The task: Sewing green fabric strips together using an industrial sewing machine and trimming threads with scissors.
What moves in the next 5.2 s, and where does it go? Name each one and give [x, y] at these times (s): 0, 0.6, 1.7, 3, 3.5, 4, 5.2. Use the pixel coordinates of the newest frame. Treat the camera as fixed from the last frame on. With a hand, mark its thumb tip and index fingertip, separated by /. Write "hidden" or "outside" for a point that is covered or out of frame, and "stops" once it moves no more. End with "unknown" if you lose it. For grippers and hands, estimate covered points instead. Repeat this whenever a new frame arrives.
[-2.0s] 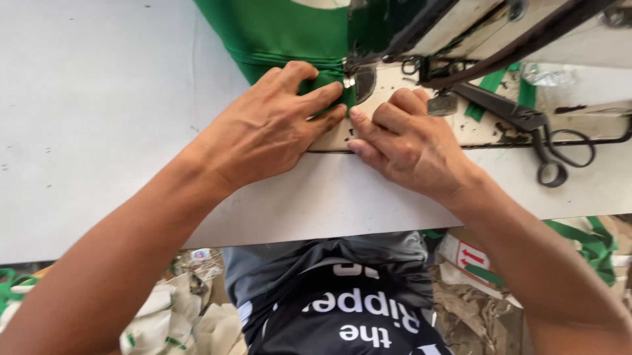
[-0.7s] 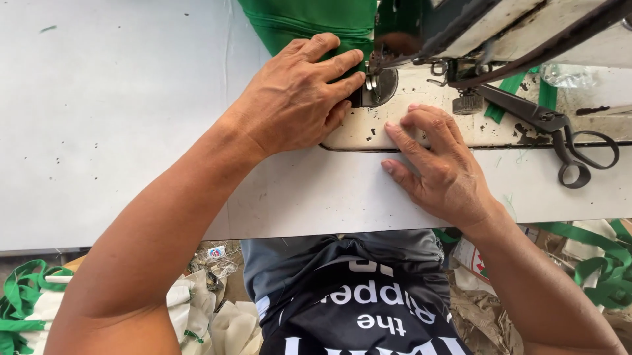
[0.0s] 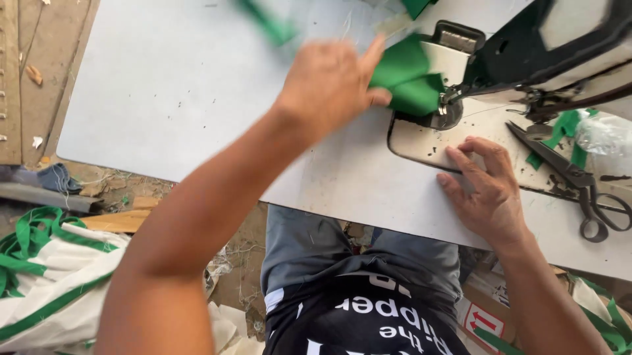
green fabric panel with zipper: [403, 77] [355, 193] [326, 199] [283, 111] [307, 136] [316, 143] [310, 131]
long green zipper strip: [265, 20] [265, 20] [265, 20] [265, 20] [265, 20] [265, 20] outside
black scissors: [575, 176] [575, 176] [426, 189] [513, 146] [546, 167] stops
left hand: [388, 104]/[374, 51] [352, 184]/[348, 150] [313, 165]/[307, 171] [284, 112]/[277, 68] [321, 142]/[295, 87] [300, 105]/[279, 49] [184, 7]/outside
right hand: [443, 173]/[451, 150] [461, 179]/[467, 159] [408, 196]/[420, 197] [480, 164]/[499, 143] [443, 199]/[427, 172] [345, 197]/[367, 133] [403, 203]/[397, 185]

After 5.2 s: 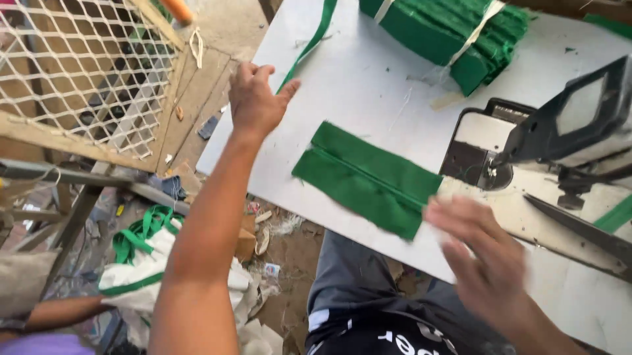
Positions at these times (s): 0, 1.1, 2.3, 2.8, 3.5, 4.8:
green fabric panel with zipper: [367, 180] [367, 180] [380, 178] [389, 179] [388, 179] [349, 167]
long green zipper strip: [311, 44] [393, 164] [402, 147] [413, 152] [410, 152] [370, 134]
left hand: [295, 85]/[274, 72] [410, 209]/[398, 200] [478, 238]/[482, 239] [485, 235]/[487, 235] [485, 237]/[485, 240] [439, 224]/[452, 222]
right hand: [441, 252]/[439, 235] [459, 269]/[452, 265] [490, 274]/[496, 259] [488, 275]/[505, 250] [485, 275]/[497, 247] [506, 224]/[528, 195]

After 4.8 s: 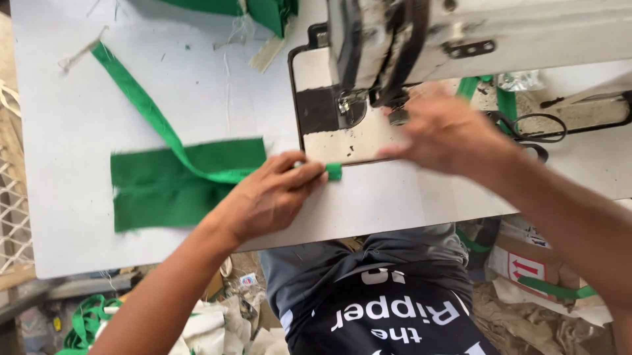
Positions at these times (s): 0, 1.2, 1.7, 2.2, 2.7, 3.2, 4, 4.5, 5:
green fabric panel with zipper: [188, 185] [195, 146] [196, 144] [200, 144] [202, 144] [205, 143] [201, 143] [197, 143] [195, 151]
long green zipper strip: [176, 144] [183, 114] [183, 111] [194, 120] [200, 123] [205, 122] [206, 118] [196, 114] [184, 118]
left hand: [311, 188]/[324, 178] [316, 132]/[336, 122] [312, 128]/[336, 121] [316, 127]/[338, 120] [319, 124]/[339, 120] [320, 122]/[339, 116] [316, 117]/[340, 110] [309, 115]/[339, 106] [309, 130]/[334, 120]
right hand: [372, 150]/[381, 110] [360, 147]/[347, 110] [357, 145]/[351, 107] [353, 144]/[349, 105] [348, 144]/[350, 101] [355, 161]/[371, 104] [562, 132]/[608, 98] unknown

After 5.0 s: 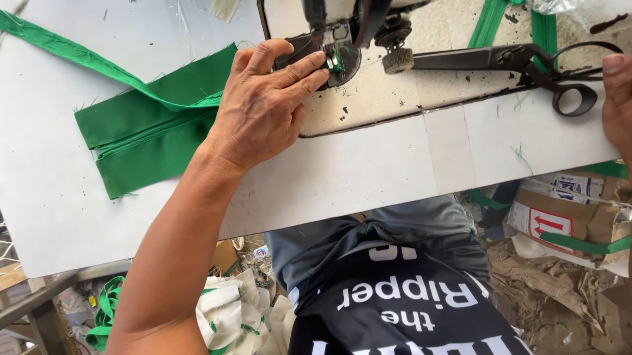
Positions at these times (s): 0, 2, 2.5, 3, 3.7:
green fabric panel with zipper: [163, 126] [169, 127] [176, 127] [169, 150] [171, 162]
long green zipper strip: [138, 86] [149, 84] [149, 83] [162, 115] [161, 136]
black scissors: [509, 57] [509, 57] [509, 57] [509, 57] [462, 42]
left hand: [297, 88]/[326, 71] [303, 109]/[319, 107] [322, 87]/[331, 83] [318, 187]/[328, 191] [310, 203]/[316, 205]

